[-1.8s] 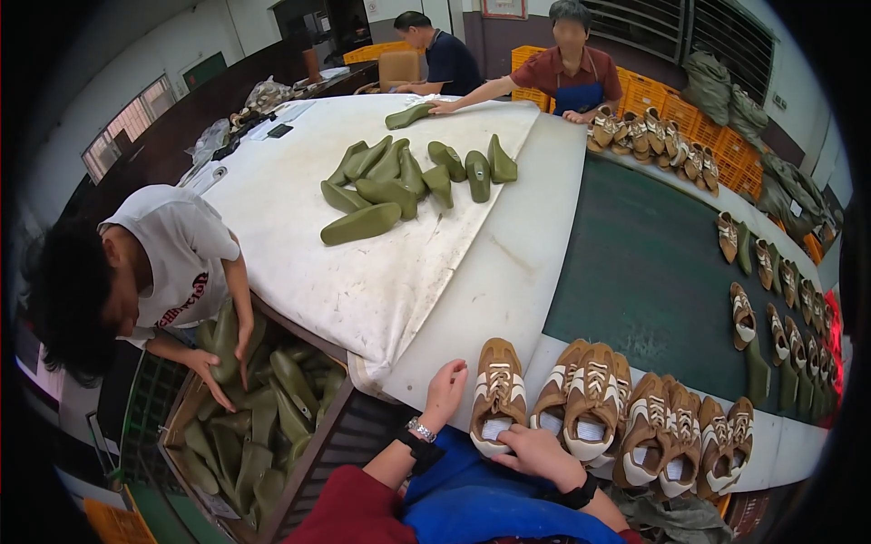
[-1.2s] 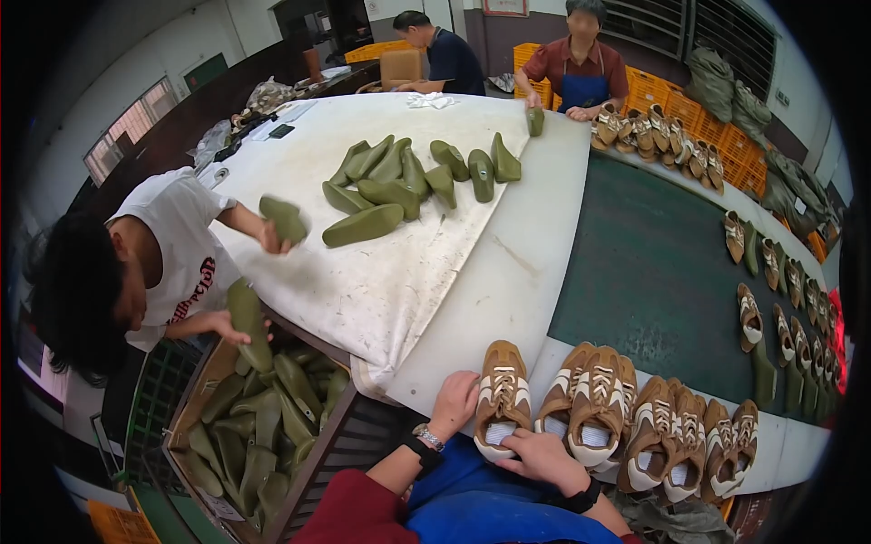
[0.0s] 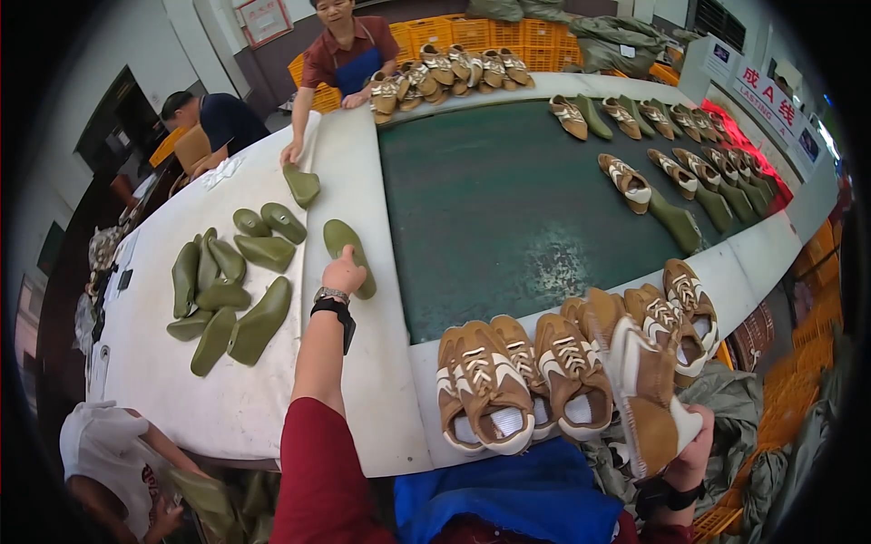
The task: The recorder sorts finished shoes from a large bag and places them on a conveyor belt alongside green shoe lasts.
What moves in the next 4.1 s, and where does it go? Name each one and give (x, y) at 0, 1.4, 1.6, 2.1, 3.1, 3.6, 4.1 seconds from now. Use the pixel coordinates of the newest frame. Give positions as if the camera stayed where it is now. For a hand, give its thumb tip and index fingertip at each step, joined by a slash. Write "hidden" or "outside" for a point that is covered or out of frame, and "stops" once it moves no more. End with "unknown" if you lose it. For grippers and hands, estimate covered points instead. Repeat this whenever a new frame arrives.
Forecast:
brown and white sneaker: (642, 388) (423, 229) (425, 238) (415, 202) (411, 203) (440, 202) (440, 202)
green shoe last: (348, 256) (451, 271) stops
green shoe last: (260, 321) (260, 321) (260, 321) (260, 321) (260, 321) (260, 321) (270, 307)
left hand: (362, 268)/(352, 245) (411, 439)/(392, 420) (413, 441)/(397, 425) (408, 435)/(397, 420) (413, 439)/(402, 424) (409, 431)/(397, 417) (262, 334)/(246, 321)
right hand: (669, 451)/(676, 410) (431, 244)/(433, 227) (434, 258)/(431, 242) (470, 225)/(459, 218) (424, 233)/(418, 220) outside outside

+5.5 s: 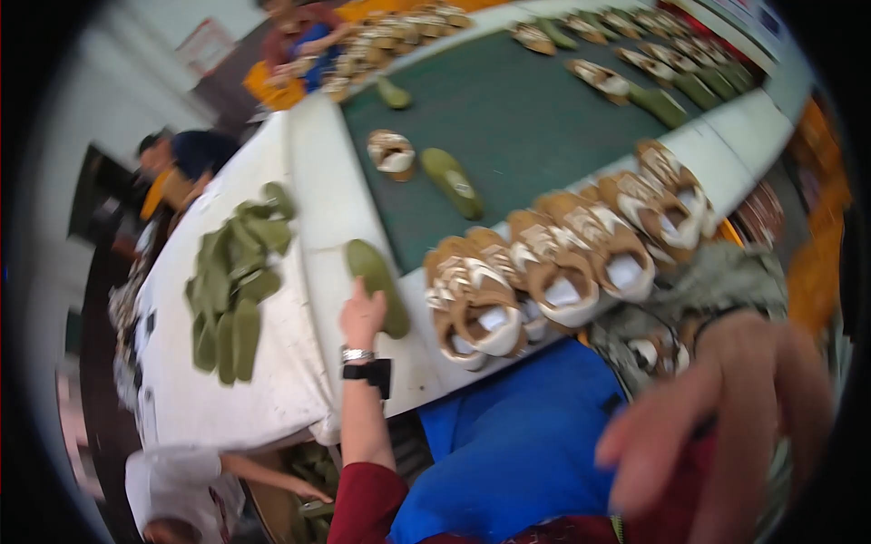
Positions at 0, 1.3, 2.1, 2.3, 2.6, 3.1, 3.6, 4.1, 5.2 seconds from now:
green shoe last: (377, 286) (377, 302) (349, 300) stops
brown and white sneaker: hidden (756, 230) (381, 295) (384, 295) (386, 298) (398, 294) (411, 292) (397, 308) (382, 347)
left hand: (367, 304)/(349, 289) (383, 316)/(365, 286) (393, 335)/(356, 307) (392, 338)/(362, 309) (394, 339)/(364, 312) (387, 336)/(358, 302) (407, 354)/(419, 328) (402, 326)/(354, 291) (383, 307)/(381, 297)
right hand: (772, 347)/(769, 263) (734, 303)/(740, 272) (440, 321)/(414, 298) (446, 328)/(401, 317) (444, 331)/(402, 320) (446, 332)/(411, 329) (469, 306)/(458, 276) (449, 385)/(436, 351) (458, 408)/(454, 388)

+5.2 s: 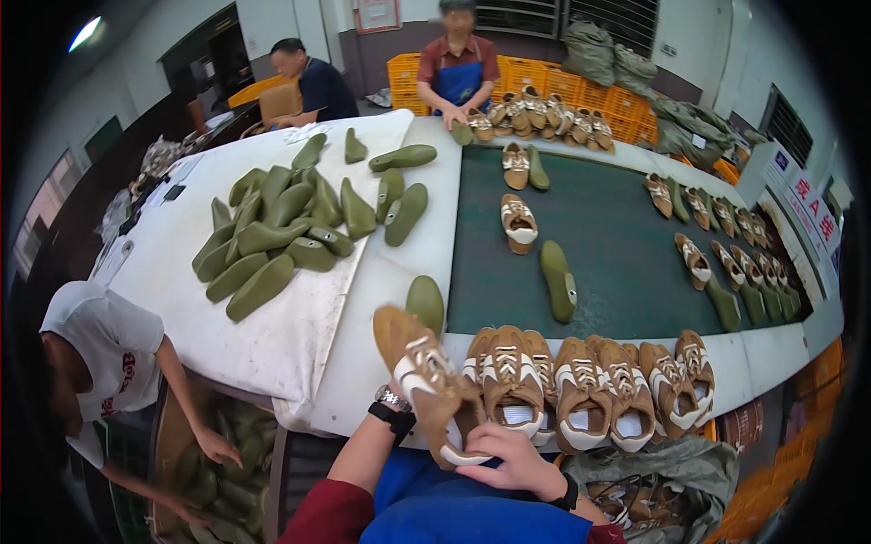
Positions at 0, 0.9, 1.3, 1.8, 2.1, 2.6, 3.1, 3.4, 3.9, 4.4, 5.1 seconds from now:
green shoe last: (425, 307) (420, 312) (444, 310) (467, 284) (471, 283) (487, 283) stops
brown and white sneaker: (430, 385) (452, 397) (559, 358) (593, 375) (592, 368) (599, 355) (585, 352) (585, 356) (583, 362) (579, 359) (564, 372)
green shoe last: (406, 214) (406, 214) (406, 214) (406, 214) (406, 214) (406, 214) (409, 200) (416, 243) (442, 360) stops
green shoe last: (389, 193) (389, 193) (389, 193) (389, 193) (389, 193) (389, 193) (390, 185) (392, 228) (405, 329) stops
green shoe last: (357, 209) (357, 209) (357, 209) (357, 209) (357, 209) (357, 209) (357, 209) (357, 209) (357, 209) (356, 208) (364, 334)
left hand: (430, 346)/(433, 337) (438, 353)/(431, 339) (440, 340)/(441, 331) (462, 286)/(460, 278) (467, 271)/(458, 257) (405, 237)/(392, 205) (407, 210)/(387, 209) (410, 261)/(392, 259) (405, 297)/(391, 266) (376, 236)/(354, 212) (372, 349)/(349, 331)
right hand: (460, 471)/(468, 453) (484, 463)/(488, 447) (558, 441)/(568, 428) (581, 457)/(593, 446) (589, 459)/(603, 439) (600, 440)/(612, 414) (585, 431)/(595, 406) (586, 443)/(596, 419) (591, 448)/(601, 426) (582, 437)/(589, 416) (573, 474)/(586, 446)

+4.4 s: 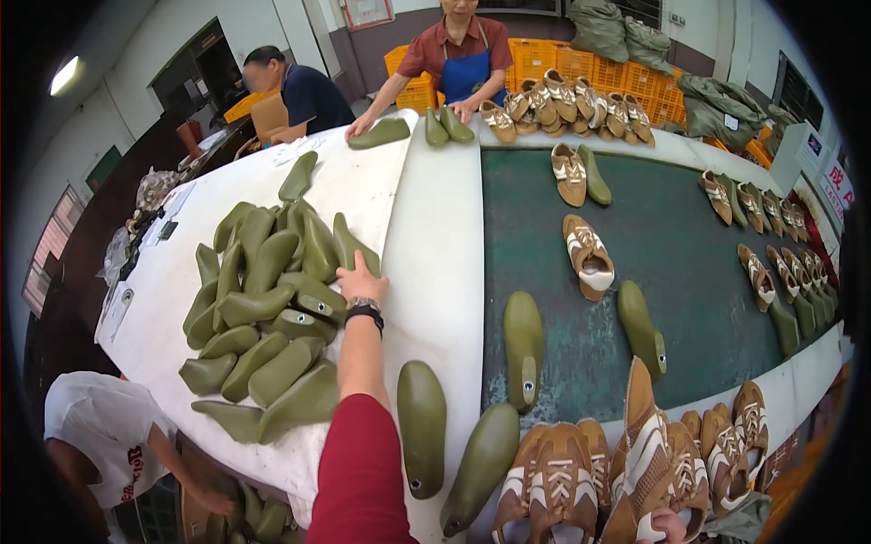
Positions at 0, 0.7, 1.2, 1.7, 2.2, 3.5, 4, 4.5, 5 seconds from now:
brown and white sneaker: (642, 456) (628, 502) (613, 509) (603, 519) (599, 520) (596, 537) (610, 537) (578, 335) (504, 257)
green shoe last: (354, 250) (380, 431) (372, 428) (383, 436) stops
left hand: (383, 281)/(353, 253) (391, 448)/(362, 421) (445, 443)/(418, 415) (441, 460)/(422, 433) (441, 458)/(421, 434) unknown
right hand: outside/(645, 526) outside outside outside outside outside outside (582, 362)/(586, 339) (521, 295)/(508, 268)

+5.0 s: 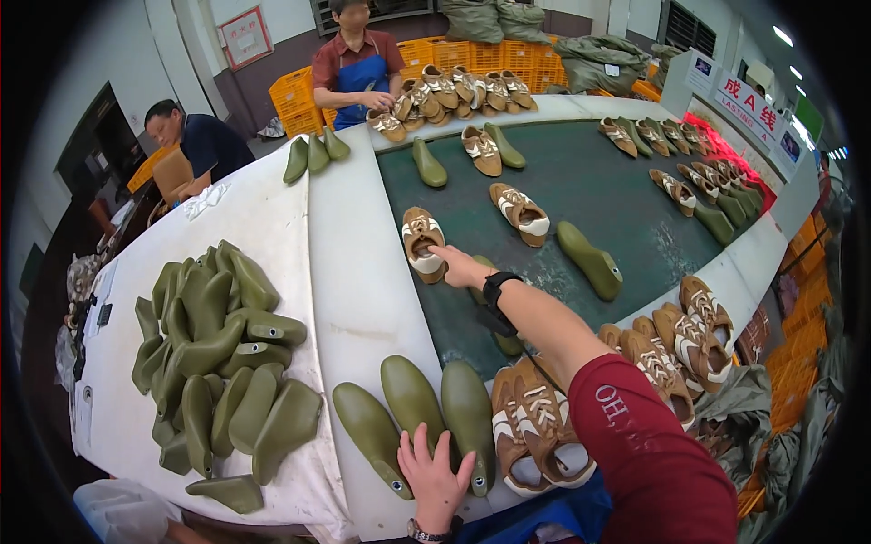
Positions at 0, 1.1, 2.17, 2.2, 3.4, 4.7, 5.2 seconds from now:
brown and white sneaker: (423, 243) (472, 246) stops
brown and white sneaker: hidden hidden hidden hidden (675, 348) (587, 459) (587, 447)
left hand: (469, 457)/(446, 437) (421, 437)/(402, 417) (425, 456)/(409, 441) (427, 454)/(410, 439) (444, 455)/(433, 441) (552, 466)/(547, 459) (555, 470)/(548, 457)
right hand: (448, 272)/(430, 253) (660, 460)/(660, 456) (635, 456)/(627, 450) (635, 456)/(627, 452) (694, 375)/(695, 354) (598, 468)/(600, 450) (596, 476)/(589, 477)

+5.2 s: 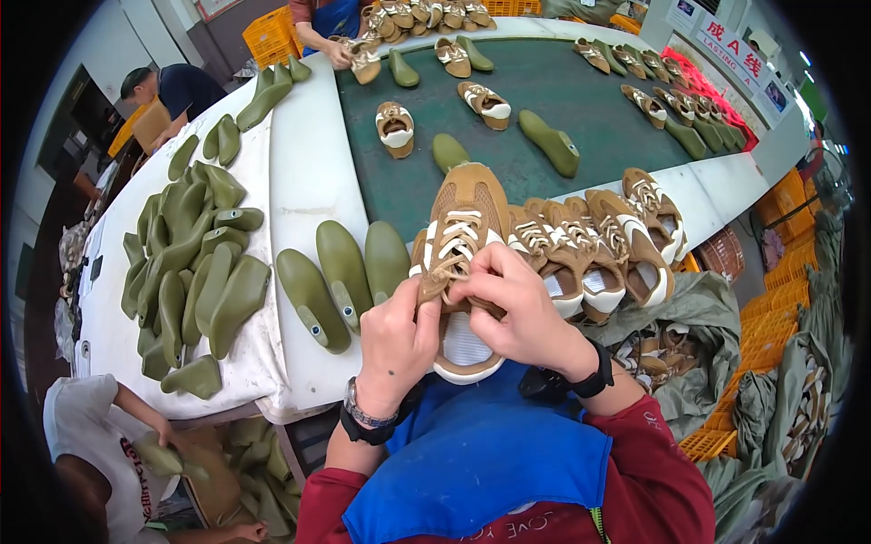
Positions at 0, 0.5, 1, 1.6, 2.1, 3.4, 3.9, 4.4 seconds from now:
brown and white sneaker: (465, 269) (463, 274) (450, 280) (461, 262) (439, 287) (458, 343) (563, 213) (582, 200)
left hand: (433, 292)/(429, 280) (442, 312)/(461, 280) (431, 333)/(452, 333) (444, 303)/(451, 269) (423, 295)/(423, 269) (410, 306)/(388, 290) (372, 299)/(350, 269) (376, 301)/(351, 280)
right hand: (480, 307)/(466, 300) (491, 296)/(482, 270) (505, 279)/(522, 227) (487, 274)/(481, 251) (459, 295)/(447, 264) (479, 300)/(475, 281) (597, 230)/(564, 214) (597, 230)/(571, 216)

